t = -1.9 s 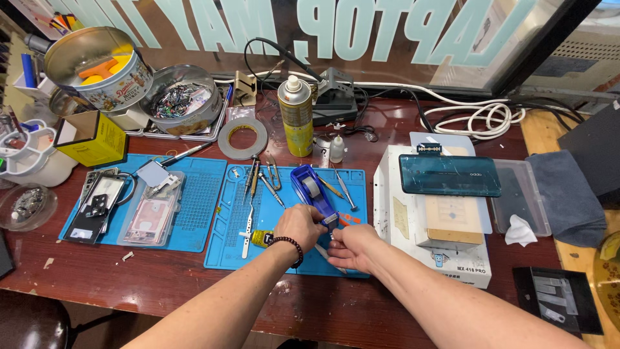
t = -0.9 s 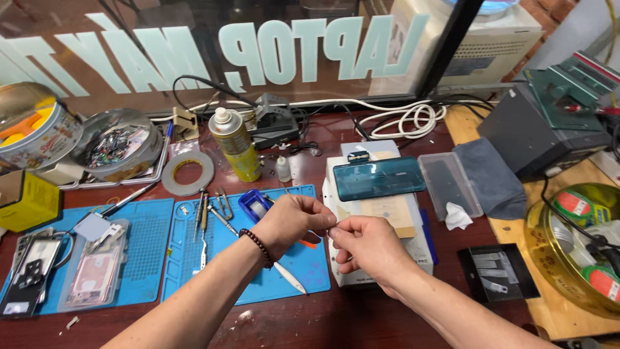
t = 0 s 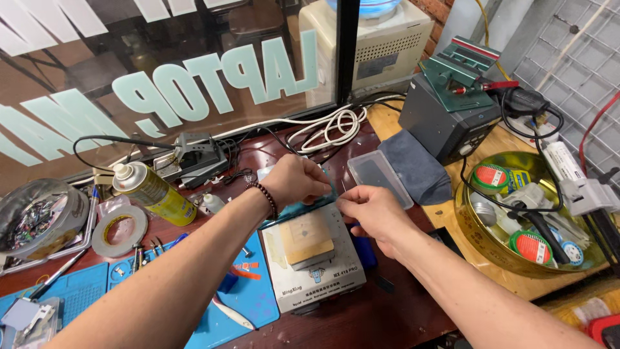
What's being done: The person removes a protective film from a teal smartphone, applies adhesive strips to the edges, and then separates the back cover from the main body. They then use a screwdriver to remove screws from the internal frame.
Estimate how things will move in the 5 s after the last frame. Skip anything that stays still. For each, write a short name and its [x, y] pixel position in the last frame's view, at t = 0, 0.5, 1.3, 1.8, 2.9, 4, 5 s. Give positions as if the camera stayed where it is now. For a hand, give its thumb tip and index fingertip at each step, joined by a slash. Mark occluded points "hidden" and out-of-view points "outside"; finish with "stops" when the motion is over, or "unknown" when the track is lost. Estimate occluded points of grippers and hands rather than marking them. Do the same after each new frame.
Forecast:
teal smartphone: [302, 205] [302, 205] [302, 205] [302, 205] [302, 205] [348, 156] [319, 167]
clear tape strip: [333, 196] [341, 177] [360, 163] [369, 157] [376, 156] [378, 162] [356, 167]
left hand: [327, 190]/[325, 188] [334, 167]/[331, 164] [355, 155]/[352, 149] [363, 147]/[361, 145] [366, 140]/[369, 139] [372, 144]/[370, 141] [351, 184]/[340, 177]
right hand: [337, 203]/[337, 207] [345, 185]/[359, 170] [367, 165]/[375, 157] [377, 161]/[383, 154] [386, 159]/[391, 150] [383, 167]/[385, 162] [345, 156]/[355, 169]

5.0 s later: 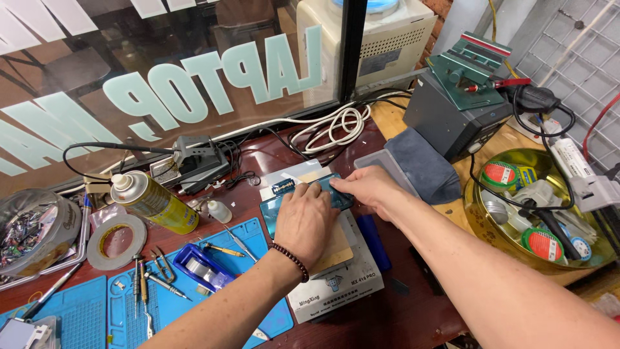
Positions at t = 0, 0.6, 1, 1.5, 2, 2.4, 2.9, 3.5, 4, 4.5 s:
teal smartphone: [306, 204] [289, 214] [280, 220] [268, 227] [248, 243] [244, 248] [234, 258] [229, 256] [203, 265] [203, 265]
blue tape dispenser: [203, 270] [203, 270] [203, 270] [203, 270] [203, 270] [203, 270] [203, 270] [203, 270] [203, 270] [180, 281]
clear tape strip: [342, 191] [327, 205] hidden hidden hidden hidden hidden hidden hidden hidden
left hand: [338, 212]/[327, 205] [323, 221]/[312, 213] [312, 228]/[310, 216] [332, 261]/[309, 217] [311, 283]/[289, 226] [302, 283]/[272, 228] [292, 292]/[271, 244] [201, 247]/[197, 247] [135, 301]/[143, 301] [176, 337]/[166, 318]
right hand: [331, 181]/[341, 193] [325, 202]/[328, 213] [324, 188]/[325, 195] [299, 193]/[308, 193] [296, 183]/[297, 199] [302, 218]/[304, 233] [294, 234]/[293, 240] [284, 236]/[289, 238] [172, 292]/[178, 287] [171, 300]/[183, 296]

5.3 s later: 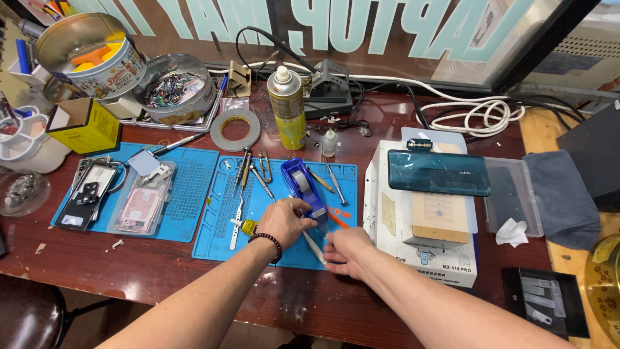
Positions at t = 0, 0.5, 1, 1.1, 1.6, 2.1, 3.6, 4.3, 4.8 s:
blue tape dispenser: [303, 190] [301, 189] [253, 194] stops
clear tape strip: [325, 228] [319, 232] [381, 201] [392, 204] [418, 185] [394, 168] [374, 172] [371, 172] [368, 173]
left hand: [315, 225]/[307, 210] [304, 216]/[300, 204] [370, 185]/[384, 185] [381, 185]/[388, 186] [401, 178]/[400, 177] [372, 165]/[370, 165] [349, 169]/[335, 158] [346, 169]/[332, 158] [343, 169]/[330, 158]
right hand: [328, 237]/[328, 240] [317, 244]/[318, 251] [379, 210]/[388, 220] [395, 216]/[399, 223] [438, 196]/[437, 196] [418, 180]/[412, 167] [404, 170]/[408, 154] [400, 171]/[406, 154] [395, 171]/[402, 156]

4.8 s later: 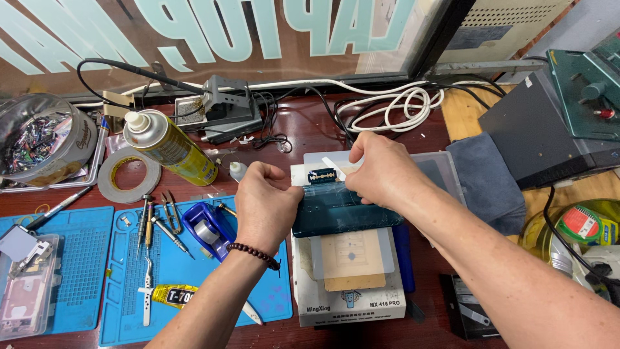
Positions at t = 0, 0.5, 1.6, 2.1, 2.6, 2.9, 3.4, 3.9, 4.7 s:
teal smartphone: [346, 207] [346, 207] [337, 205] [335, 206] [334, 206] [334, 205] [335, 205] [334, 203] [330, 201]
left hand: [296, 190]/[280, 179] [291, 192]/[273, 184] [294, 178]/[288, 195] [307, 182]/[299, 192] [311, 182]/[305, 196] [307, 183]/[306, 194] [315, 181]/[295, 192] [291, 179]/[296, 193] [294, 214]/[291, 222]
right hand: [352, 181]/[356, 161] [347, 180]/[345, 168] [353, 180]/[368, 148] [339, 178]/[368, 153] [331, 181]/[367, 155] [334, 180]/[365, 157] [342, 177]/[370, 152] [355, 170]/[370, 151] [352, 180]/[368, 161]

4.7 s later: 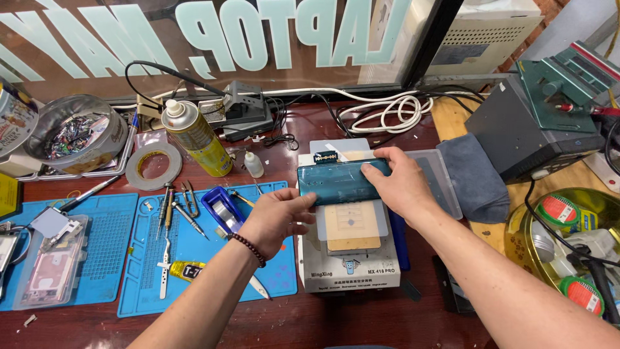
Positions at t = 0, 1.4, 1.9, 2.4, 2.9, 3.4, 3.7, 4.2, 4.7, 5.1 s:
teal smartphone: [345, 181] [324, 185] stops
blue tape dispenser: [225, 212] [211, 213] [207, 217] stops
clear tape strip: hidden hidden [252, 238] [247, 234] [306, 198] [320, 189] [303, 182] [301, 185] stops
left hand: [312, 195]/[309, 203] [240, 245]/[241, 229] [238, 248]/[237, 232] [220, 238]/[223, 226] [306, 194]/[305, 195] [314, 192]/[311, 193] [292, 186]/[289, 167] [293, 213]/[282, 184] [305, 207]/[288, 182] [306, 207]/[289, 181]
right hand: [363, 168]/[376, 153] [242, 221]/[246, 223] [254, 241]/[256, 244] [251, 232]/[253, 236] [305, 203]/[303, 199] [322, 193]/[325, 175] [316, 181]/[320, 179] [312, 184]/[315, 184] stops

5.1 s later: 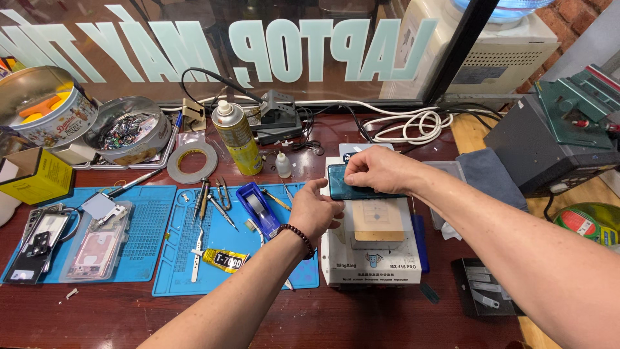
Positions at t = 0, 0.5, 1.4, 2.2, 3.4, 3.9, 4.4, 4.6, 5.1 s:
clear tape strip: [338, 184] [341, 187] [343, 189] [356, 173] [348, 193] [347, 196] [348, 196] [348, 195] [346, 190]
left hand: [344, 205]/[326, 182] [349, 198]/[326, 184] [350, 197]/[337, 201] [326, 173]/[330, 186] [339, 194]/[334, 196] [337, 194]/[333, 196] [336, 195]/[333, 197] [338, 195]/[334, 197] [339, 189]/[331, 189]
right hand: [348, 183]/[352, 185] [349, 182]/[352, 183] [349, 182]/[352, 181] [370, 171]/[373, 178] [356, 192]/[362, 192] [355, 194]/[362, 193] [355, 194]/[362, 192] [355, 196]/[364, 189] [354, 185]/[367, 184]

